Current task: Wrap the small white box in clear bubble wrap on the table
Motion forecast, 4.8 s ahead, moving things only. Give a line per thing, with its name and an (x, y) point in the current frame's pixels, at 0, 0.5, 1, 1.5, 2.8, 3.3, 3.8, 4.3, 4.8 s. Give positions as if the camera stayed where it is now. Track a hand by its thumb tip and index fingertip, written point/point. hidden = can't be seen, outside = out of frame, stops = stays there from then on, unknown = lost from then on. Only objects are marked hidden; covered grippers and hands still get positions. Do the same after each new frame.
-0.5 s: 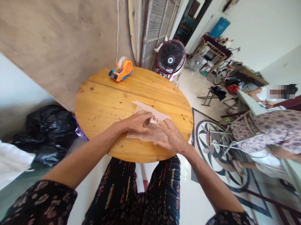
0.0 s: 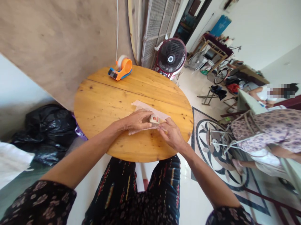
clear bubble wrap sheet: (150, 119) (152, 117) (154, 118) (151, 127) (154, 117) (154, 116) (156, 119) stops
left hand: (153, 125)/(153, 121) (153, 123)/(155, 115) (151, 124)/(151, 123) (151, 119)/(152, 117) (151, 112)/(156, 113) (152, 117)/(153, 117) (151, 119)/(150, 118) (156, 120)/(155, 117) (154, 120)/(153, 118)
right hand: (159, 129)/(156, 128) (160, 118)/(159, 120) (165, 112)/(160, 119) (157, 125)/(154, 116) (161, 119)/(158, 118) (161, 117)/(161, 118) (160, 120)/(162, 121) (161, 120)/(162, 120) (166, 118)/(165, 118)

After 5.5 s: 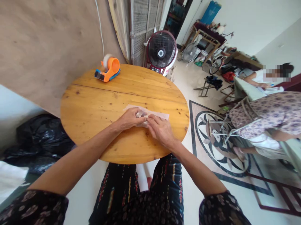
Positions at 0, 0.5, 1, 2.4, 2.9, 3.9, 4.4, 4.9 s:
clear bubble wrap sheet: (146, 117) (140, 117) (142, 117) (146, 118) (148, 117) (153, 114) (154, 115) (156, 118)
left hand: (147, 119)/(145, 117) (130, 111)/(133, 110) (135, 116)/(132, 117) (145, 120)/(141, 118) (146, 117)/(144, 117) (149, 119)/(151, 121) (148, 121)/(151, 122) (151, 121)/(150, 124)
right hand: (149, 125)/(146, 120) (150, 124)/(148, 123) (150, 123)/(150, 124) (152, 121)/(148, 120) (152, 121)/(149, 120) (151, 122)/(148, 114) (158, 124)/(149, 112) (167, 122)/(164, 119)

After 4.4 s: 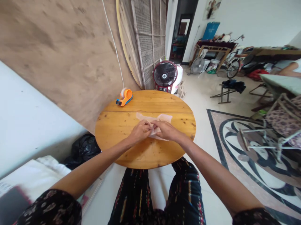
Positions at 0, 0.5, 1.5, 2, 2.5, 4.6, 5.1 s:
clear bubble wrap sheet: (154, 126) (155, 128) (156, 129) (158, 129) (157, 129) (159, 129) (157, 128)
right hand: (158, 133)/(150, 124) (166, 131)/(163, 128) unknown

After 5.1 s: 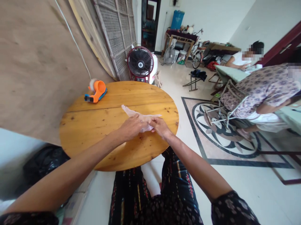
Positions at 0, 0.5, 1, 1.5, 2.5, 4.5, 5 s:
clear bubble wrap sheet: (144, 121) (142, 121) (138, 121) (138, 122) (138, 120) (146, 117) (149, 115)
left hand: (141, 126)/(146, 125) (137, 126)/(142, 121) (135, 126)/(140, 116) (138, 129)/(135, 128) (137, 127)/(139, 127) unknown
right hand: (148, 122)/(151, 125) (142, 120)/(143, 123) (142, 125)/(138, 127) (139, 128)/(135, 128) (148, 121)/(138, 117) (148, 108)/(149, 107) (150, 108)/(148, 109)

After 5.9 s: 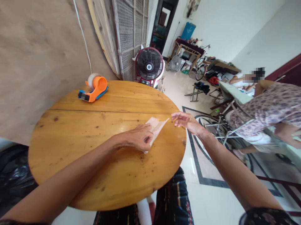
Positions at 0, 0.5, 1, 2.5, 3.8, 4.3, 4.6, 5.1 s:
clear bubble wrap sheet: (154, 130) (154, 131) (152, 133) (150, 133) stops
left hand: (147, 145)/(145, 145) (148, 146)/(146, 145) (148, 145)/(146, 145) (151, 145)/(151, 147) (148, 146)/(148, 146) stops
right hand: (174, 122)/(171, 115) (160, 121)/(157, 122) (154, 123)/(154, 118) (150, 126)/(151, 129) (151, 124)/(155, 119) (149, 125)/(152, 123) (149, 125)/(150, 123) (150, 122)/(153, 121)

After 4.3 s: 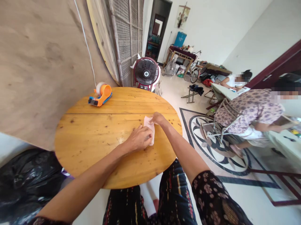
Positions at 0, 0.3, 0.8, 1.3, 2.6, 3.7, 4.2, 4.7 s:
clear bubble wrap sheet: (149, 129) (149, 129) (150, 128) (150, 127) (151, 128) (152, 127) (152, 131) (151, 135)
right hand: (150, 124)/(152, 121) (149, 123)/(151, 122) (150, 121)/(153, 120) (152, 119)/(155, 118) (152, 120)/(155, 119) (155, 120)/(159, 121) (156, 126)/(160, 128) (153, 135)/(155, 137)

